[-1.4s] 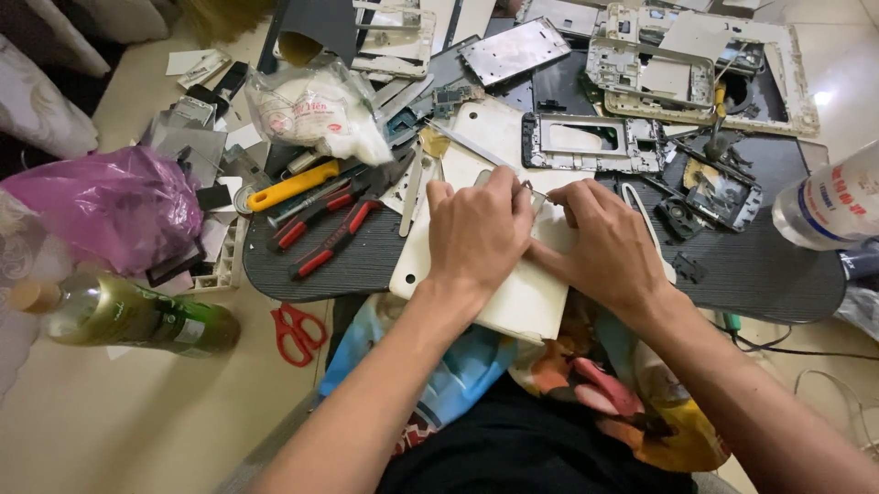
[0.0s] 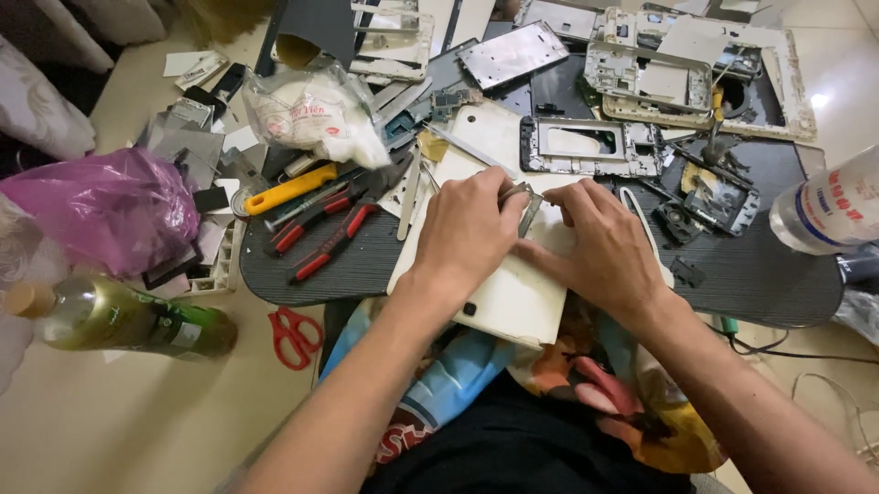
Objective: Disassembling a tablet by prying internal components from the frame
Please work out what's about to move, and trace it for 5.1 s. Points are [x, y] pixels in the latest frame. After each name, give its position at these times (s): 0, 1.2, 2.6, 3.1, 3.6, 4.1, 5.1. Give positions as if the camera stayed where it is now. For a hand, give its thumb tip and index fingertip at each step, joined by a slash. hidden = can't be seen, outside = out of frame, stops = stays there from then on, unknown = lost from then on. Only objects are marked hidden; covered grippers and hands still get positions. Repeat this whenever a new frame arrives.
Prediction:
right hand: [517, 239]/[549, 196] [514, 243]/[546, 196] [515, 247]/[546, 195] [514, 249]/[545, 195] [516, 250]/[547, 196] [514, 246]/[546, 196] [524, 241]/[533, 182]

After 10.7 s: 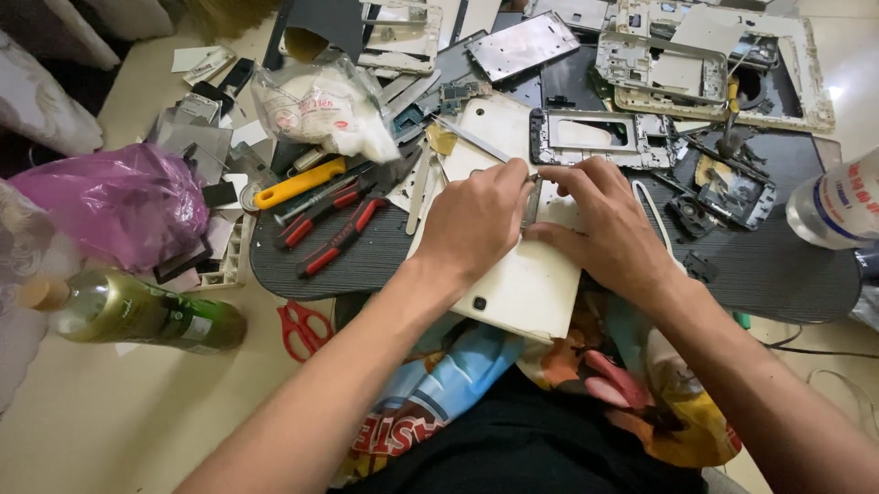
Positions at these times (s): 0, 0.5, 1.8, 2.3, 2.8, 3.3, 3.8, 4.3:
silver phone mid-frame: [543, 202] [542, 203] [553, 219] [543, 221] [547, 220] [545, 212] stops
small metal pry tool: [532, 178] [521, 172] hidden hidden hidden [510, 183] [518, 180] [519, 184]
left hand: [527, 183]/[518, 188] [526, 175]/[521, 184] [545, 199]/[542, 201] [544, 195]/[532, 192] [543, 211]/[545, 208] [513, 185]/[515, 192] stops
right hand: [532, 232]/[539, 169] [529, 230]/[545, 164] [565, 191]/[564, 187] [551, 209]/[557, 202] [560, 201]/[564, 198] [535, 232]/[559, 179] [529, 239]/[544, 182] [530, 239]/[545, 176]

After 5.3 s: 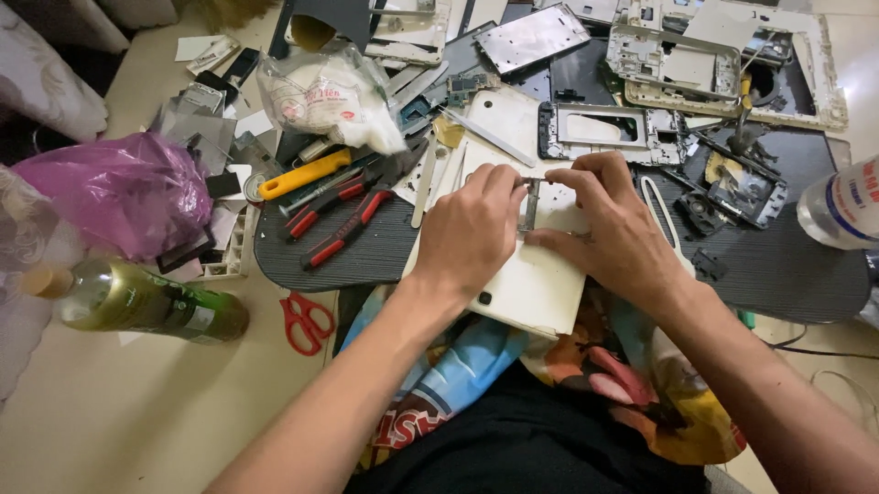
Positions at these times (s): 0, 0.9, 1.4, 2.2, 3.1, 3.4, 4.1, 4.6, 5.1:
silver phone mid-frame: [544, 206] [560, 165] [551, 184] [543, 189] [543, 189] [544, 189] [543, 191] [550, 202] [544, 202]
small metal pry tool: [525, 182] [455, 164] hidden hidden hidden [423, 153] [490, 174] [542, 190] [537, 197]
left hand: [518, 183]/[513, 186] [471, 161]/[461, 165] [464, 180]/[451, 171] [429, 161]/[430, 186] [404, 171]/[403, 168] [428, 168]/[415, 165] [471, 156]/[470, 171] [531, 192]/[533, 195] [528, 195]/[530, 204]
right hand: [533, 233]/[551, 169] [553, 192]/[598, 158] [545, 204]/[585, 169] [538, 212]/[572, 177] [538, 212]/[571, 177] [538, 213]/[571, 178] [538, 214]/[572, 173] [539, 225]/[563, 181] [536, 231]/[561, 184]

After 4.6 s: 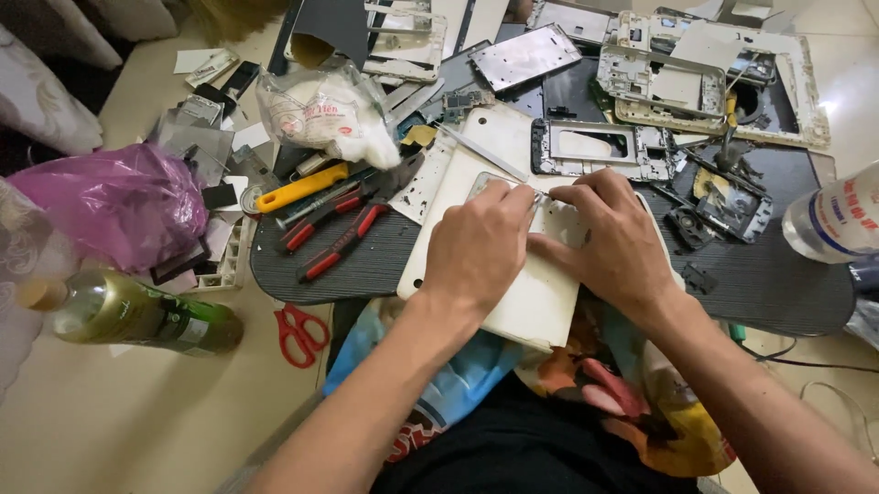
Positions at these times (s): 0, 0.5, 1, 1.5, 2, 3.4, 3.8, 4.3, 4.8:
silver phone mid-frame: [543, 211] [536, 212] [536, 202] [549, 186] [555, 174] [530, 210] stops
small metal pry tool: [534, 200] [529, 207] [494, 206] [485, 214] [486, 183] [525, 221] [512, 198] [526, 208] hidden
left hand: [523, 202]/[526, 205] [520, 205]/[523, 214] [492, 215]/[491, 210] [486, 216]/[487, 223] [486, 189]/[491, 191] [527, 228]/[530, 231] [509, 203]/[511, 205] [516, 207]/[515, 219] [513, 211]/[515, 220]
right hand: [532, 235]/[555, 192] [529, 240]/[553, 195] [532, 230]/[561, 183] [544, 211]/[584, 178] [550, 202]/[592, 175] [552, 211]/[555, 204] [532, 231]/[558, 192] [522, 235]/[548, 190] [527, 239]/[544, 194]

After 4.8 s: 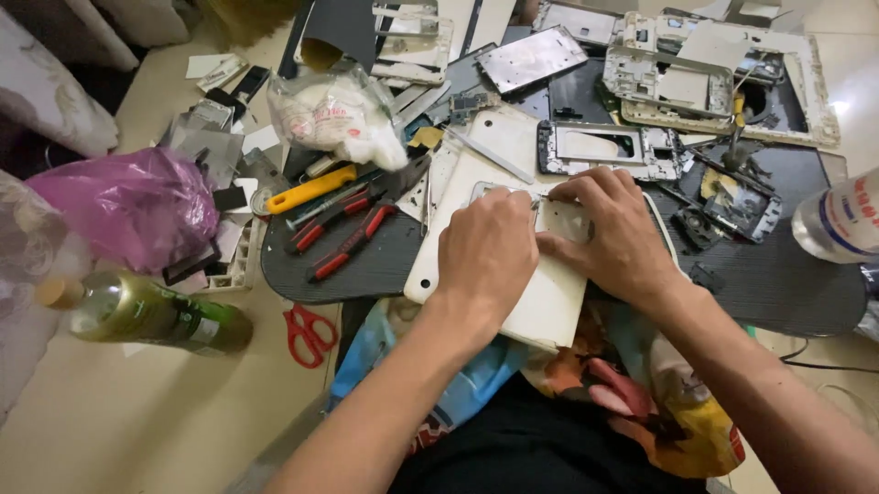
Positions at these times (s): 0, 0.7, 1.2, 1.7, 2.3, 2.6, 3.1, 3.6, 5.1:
left hand: [520, 213]/[521, 222] [520, 214]/[522, 223] [516, 231]/[521, 231] [517, 226]/[526, 227] [518, 231]/[526, 226] [520, 226]/[527, 227] [523, 217]/[526, 212] [509, 240]/[518, 240] [518, 221]/[520, 230]

